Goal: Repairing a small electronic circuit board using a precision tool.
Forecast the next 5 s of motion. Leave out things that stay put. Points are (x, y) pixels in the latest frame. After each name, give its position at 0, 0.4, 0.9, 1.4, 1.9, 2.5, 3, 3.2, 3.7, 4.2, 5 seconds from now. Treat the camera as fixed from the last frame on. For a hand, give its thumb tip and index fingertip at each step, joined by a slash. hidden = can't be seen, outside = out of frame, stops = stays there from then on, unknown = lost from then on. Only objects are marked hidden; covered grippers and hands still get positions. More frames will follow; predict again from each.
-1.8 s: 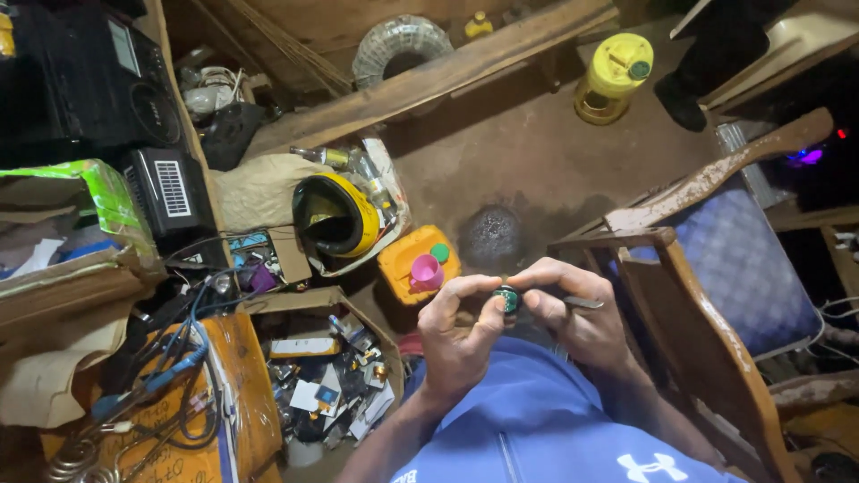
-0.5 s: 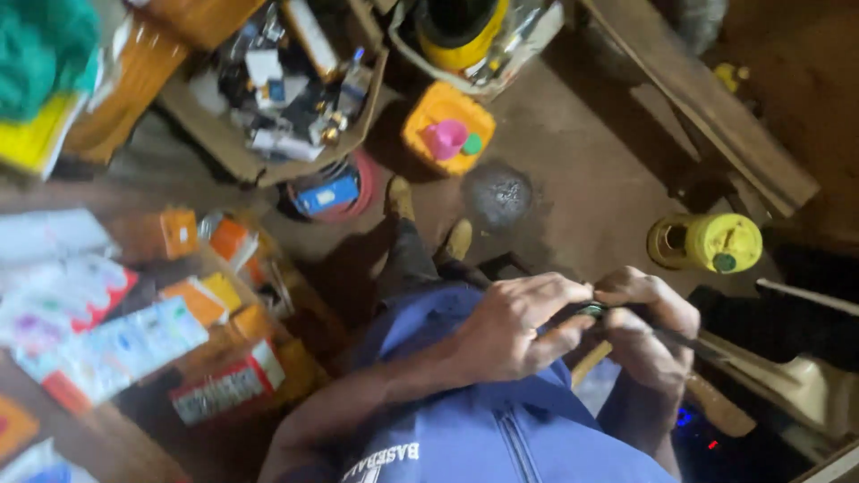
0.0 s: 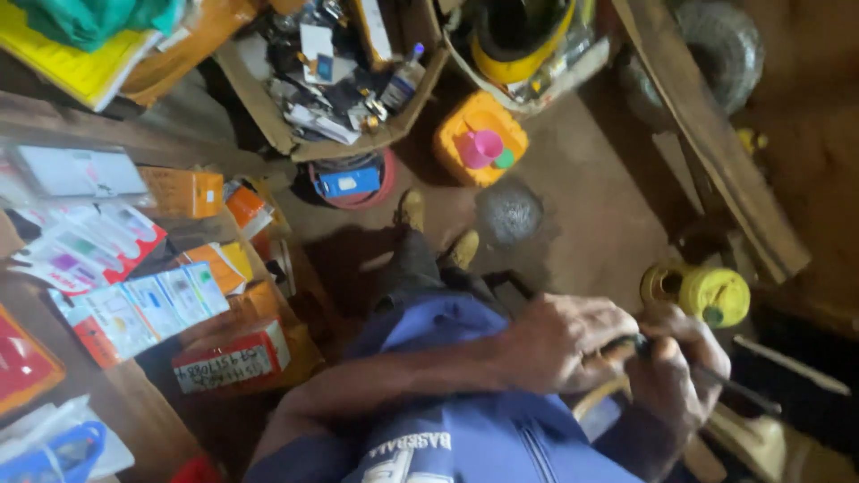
small green circuit board: (636, 342) (592, 267) (536, 211) (457, 156) (427, 140) (465, 145) (446, 152) (443, 146) (508, 124) (529, 118) (527, 110)
round black casing with two silver cells: hidden hidden hidden hidden (427, 143) (464, 146) (484, 136) (491, 133) (508, 124) (529, 119) (527, 111)
black tweezers: (735, 389) (670, 288) (582, 212) hidden hidden hidden hidden hidden hidden hidden (544, 108)
left hand: (632, 352)/(636, 332) (589, 286)/(596, 256) (538, 231)/(544, 212) (454, 165)/(452, 158) (427, 142)/(425, 142) (463, 149)/(463, 142) (441, 156)/(442, 153) (440, 150)/(443, 146) (503, 125)/(507, 119) (440, 102)/(445, 105) (457, 76)/(458, 80)
right hand: (661, 342)/(643, 334) (610, 261)/(590, 252) (534, 190)/(534, 223) (651, 235)/(631, 263) (730, 198)/(719, 204) (534, 138)/(529, 146) (532, 112)/(530, 117) (537, 115)/(533, 122) (514, 133)/(516, 121) (534, 118)/(536, 117) (530, 111)/(532, 111)

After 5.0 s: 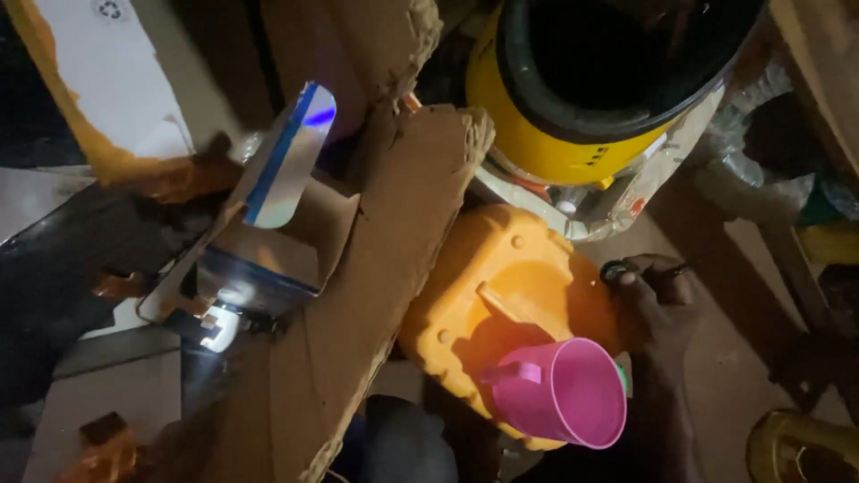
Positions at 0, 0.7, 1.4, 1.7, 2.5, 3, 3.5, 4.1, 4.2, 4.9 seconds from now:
small green circuit board: (615, 271) (607, 276) (844, 373) outside outside outside (827, 464) outside outside outside
round black casing with two silver cells: (615, 272) (607, 278) (841, 377) outside outside outside (834, 459) outside outside outside
black tweezers: (667, 272) (664, 270) outside outside outside outside outside outside outside outside
left hand: (418, 179)/(419, 185) (413, 184)/(412, 184) outside/(854, 452) outside outside outside outside/(801, 455) outside outside outside
right hand: (625, 274)/(630, 274) (612, 272)/(617, 274) outside outside outside outside outside outside outside outside

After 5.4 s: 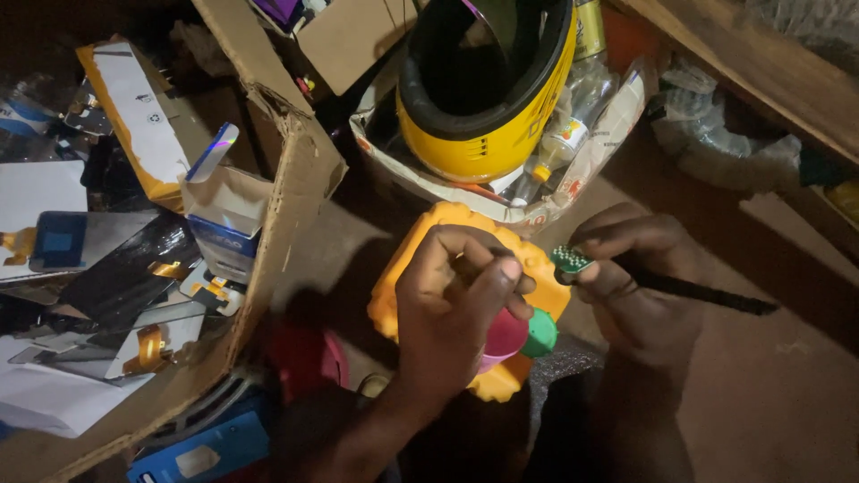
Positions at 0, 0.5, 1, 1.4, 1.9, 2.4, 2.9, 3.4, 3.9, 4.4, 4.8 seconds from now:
small green circuit board: (569, 259) (537, 244) (541, 271) (572, 253) (550, 266) (545, 256) (547, 253) (554, 265) (552, 261) (543, 256) (536, 262)
round black casing with two silver cells: (515, 275) (512, 304) (491, 300) hidden hidden hidden hidden hidden hidden hidden hidden
round black cover with label: (568, 274) (546, 260) (527, 248) (538, 267) (531, 270) (532, 266) stops
black tweezers: (691, 291) (620, 278) (623, 302) (665, 287) (645, 311) (634, 298) (652, 291) (645, 314) (639, 307) (629, 279) (610, 272)
left hand: (509, 261)/(495, 273) (509, 242)/(536, 282) (514, 261)/(510, 262) (520, 279)/(514, 283) (516, 268)/(513, 283) (516, 266)/(512, 279) (510, 263)/(510, 278) (507, 261)/(505, 280) (516, 263)/(508, 279) stops
right hand: (580, 272)/(593, 254) (557, 251)/(562, 235) (566, 268)/(547, 263) (586, 267)/(591, 249) (579, 278)/(569, 262) (558, 272)/(568, 257) (565, 271)/(572, 247) (555, 277)/(556, 248) (562, 270)/(552, 237) (560, 253)/(556, 244) (555, 259)/(546, 252)

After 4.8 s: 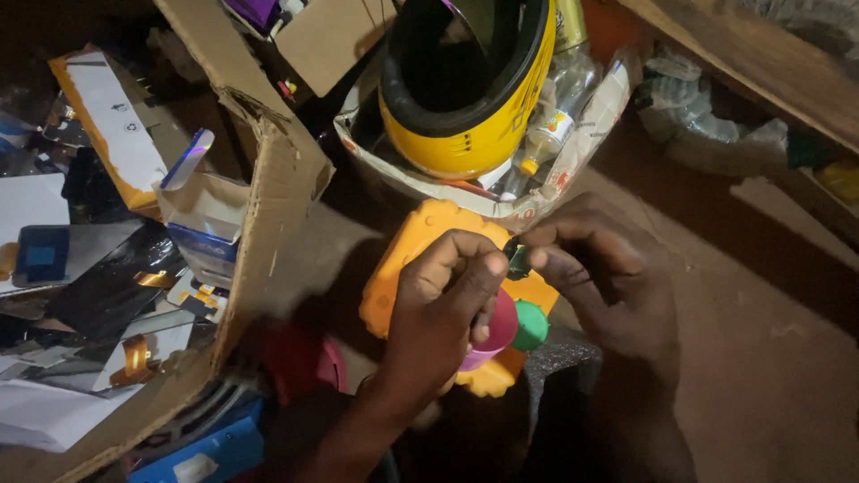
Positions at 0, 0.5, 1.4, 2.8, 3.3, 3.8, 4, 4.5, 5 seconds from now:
small green circuit board: (517, 259) (519, 262) (517, 262) (514, 258) (524, 253) (522, 260) (521, 253) (524, 247) (527, 240)
round black casing with two silver cells: hidden hidden hidden hidden hidden hidden hidden (461, 291) (486, 279)
round black cover with label: (514, 258) (514, 259) (514, 259) (513, 256) (524, 252) (521, 259) (521, 253) (524, 246) (528, 238)
black tweezers: (591, 266) (594, 272) (592, 283) (574, 280) (604, 276) (625, 279) (601, 279) (609, 271) (617, 266)
left hand: (498, 258)/(496, 273) (493, 256)/(496, 270) (495, 257)/(498, 268) (492, 257)/(492, 273) (514, 270)/(512, 258) (507, 267)/(505, 276) (504, 266)/(507, 273) (393, 219)/(473, 220) (485, 312)/(508, 249)
right hand: (536, 254)/(527, 247) (531, 255)/(524, 251) (531, 260)/(527, 252) (524, 259)/(527, 233) (541, 255)/(538, 223) (545, 263)/(526, 239) (530, 262)/(517, 231) (533, 254)/(530, 224) (538, 246)/(536, 215)

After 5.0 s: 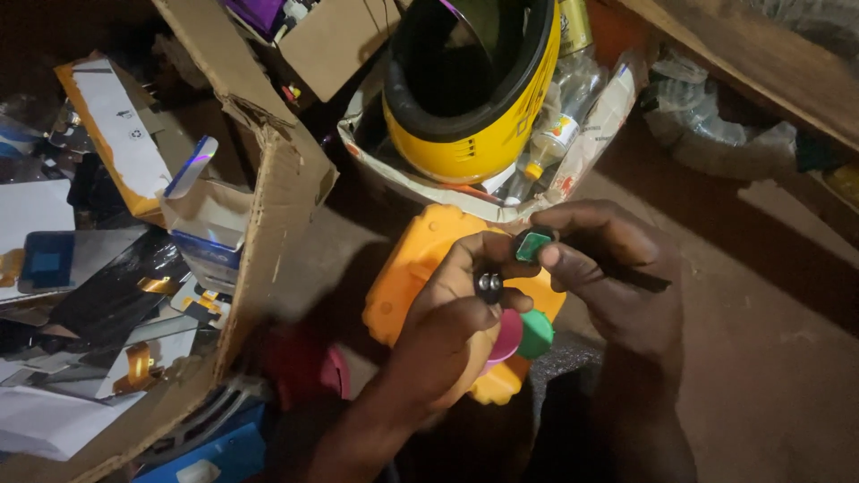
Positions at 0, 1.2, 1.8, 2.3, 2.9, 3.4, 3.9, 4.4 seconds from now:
small green circuit board: (532, 246) (539, 249) (522, 258) (526, 264) (549, 269) (561, 294) (566, 271) (557, 285)
round black casing with two silver cells: (490, 284) (511, 280) (513, 281) (517, 280) (523, 289) (529, 309) (519, 298) (507, 305)
round black cover with label: (533, 243) (539, 246) (522, 255) (527, 262) (550, 267) (554, 292) (566, 268) (555, 284)
black tweezers: (623, 272) (621, 291) (595, 311) (597, 320) (643, 339) (667, 377) (686, 343) (660, 356)
left hand: (489, 318)/(512, 254) (515, 308)/(534, 232) (512, 303)/(524, 236) (502, 304)/(524, 239) (526, 315)/(541, 242) (539, 344)/(550, 261) (514, 323)/(534, 262) (476, 286)/(525, 300)
right hand: (543, 251)/(541, 221) (554, 258)/(558, 227) (536, 267)/(537, 241) (533, 277)/(538, 247) (562, 282)/(565, 251) (575, 297)/(579, 276) (583, 287)/(580, 248) (560, 294)/(565, 270)

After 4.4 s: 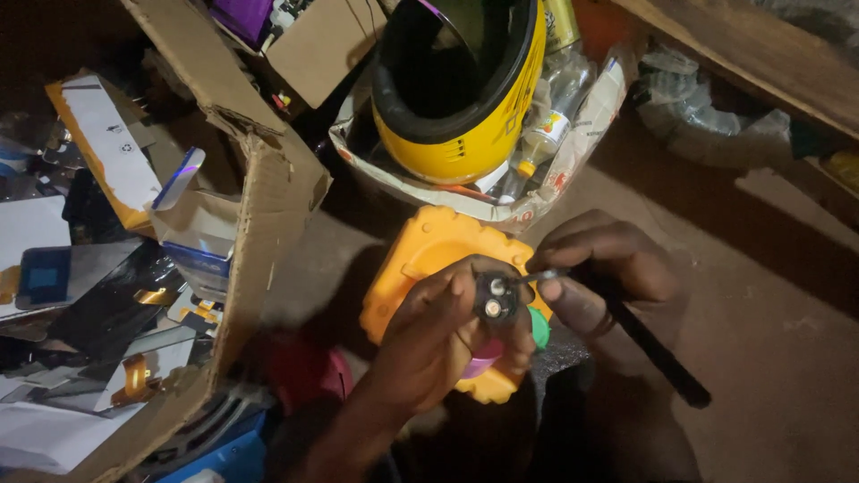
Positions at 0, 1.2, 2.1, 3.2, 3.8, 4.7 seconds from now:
round black casing with two silver cells: (495, 298) (512, 305) (509, 308) (499, 302) (492, 296) (507, 303)
round black cover with label: (542, 275) (522, 295) (516, 303) (503, 297) (495, 289) (510, 299)
black tweezers: (647, 342) (603, 354) (606, 374) (577, 373) (553, 372) (577, 374)
left hand: (464, 280)/(515, 293) (487, 290)/(531, 290) (487, 284)/(521, 294) (474, 272)/(510, 313) (455, 265)/(499, 333) (498, 310)/(483, 264)
right hand: (547, 285)/(551, 261) (553, 305)/(536, 276) (555, 317)/(528, 296) (531, 315)/(513, 303) (509, 322)/(508, 283) (504, 327)/(502, 296)

